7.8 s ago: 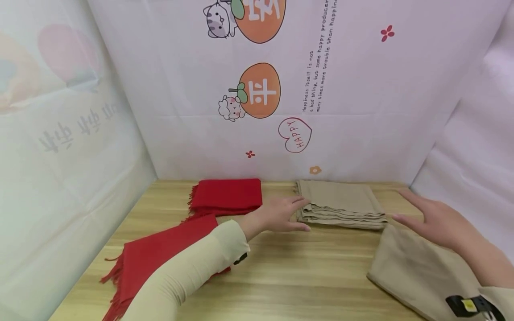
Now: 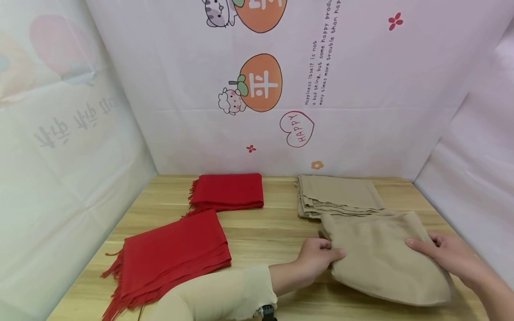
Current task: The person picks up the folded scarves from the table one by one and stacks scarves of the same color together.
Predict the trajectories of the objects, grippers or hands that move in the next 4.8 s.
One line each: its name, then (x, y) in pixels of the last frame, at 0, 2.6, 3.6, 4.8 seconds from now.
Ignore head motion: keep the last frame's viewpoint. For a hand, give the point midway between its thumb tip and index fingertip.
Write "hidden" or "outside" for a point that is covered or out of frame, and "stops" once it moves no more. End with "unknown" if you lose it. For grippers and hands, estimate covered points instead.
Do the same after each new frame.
smooth folded beige scarf: (385, 258) (366, 269) stops
left hand: (349, 254) (329, 274) (323, 272) (302, 198)

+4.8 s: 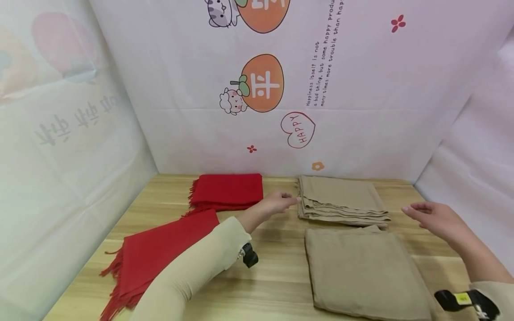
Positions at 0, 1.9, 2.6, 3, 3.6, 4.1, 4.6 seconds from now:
left hand: (303, 199) (311, 192) (310, 191) (310, 192) (310, 194) (312, 196) (315, 193)
right hand: (414, 208) (378, 207) (377, 208) (376, 208) (378, 209) (379, 208) (379, 205)

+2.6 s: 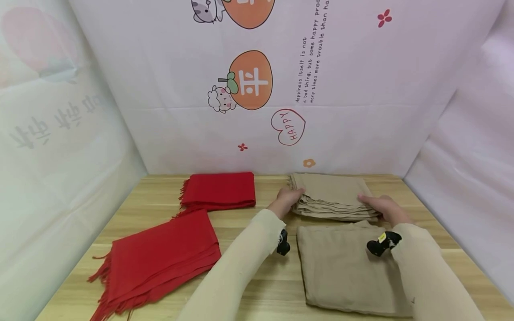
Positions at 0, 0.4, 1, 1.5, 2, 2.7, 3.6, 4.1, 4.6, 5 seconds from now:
beige scarf with layered edges: (332, 196) (332, 196) (332, 196) (333, 196) (333, 196) (335, 195) (341, 194) (345, 194) (351, 197) (357, 202)
left hand: (301, 189) (301, 189) (302, 191) (303, 193) (306, 190) (308, 190) (315, 181) (318, 181) (322, 185) (327, 191)
right hand: (368, 204) (367, 204) (369, 205) (369, 204) (370, 200) (371, 190) (373, 186) (377, 186) (387, 185) (394, 194)

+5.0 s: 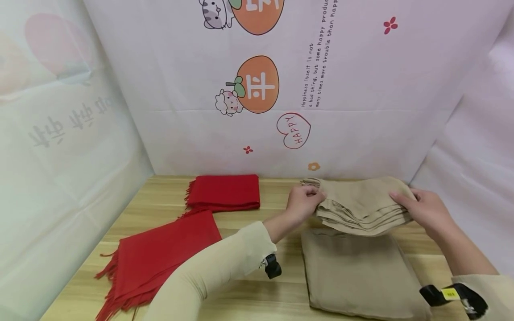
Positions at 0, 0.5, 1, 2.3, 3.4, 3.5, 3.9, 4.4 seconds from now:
beige scarf with layered edges: (361, 205) (366, 213) (371, 226) (368, 250) (368, 259) stops
left hand: (332, 194) (332, 205) (333, 220) (330, 250) (326, 259) (325, 260) (323, 267) (320, 270)
right hand: (399, 198) (405, 208) (412, 221) (412, 248) (424, 258) (424, 261) (424, 268) (422, 272)

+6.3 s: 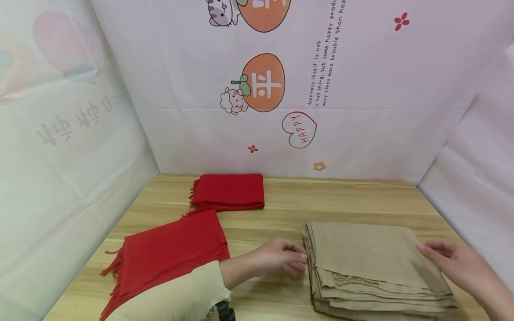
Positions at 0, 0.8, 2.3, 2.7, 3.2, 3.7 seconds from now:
left hand: (312, 258) (253, 233) (134, 248) (130, 249) (133, 245) (140, 246)
right hand: (430, 243) (343, 206) (230, 235) (224, 242) (221, 241) (219, 242)

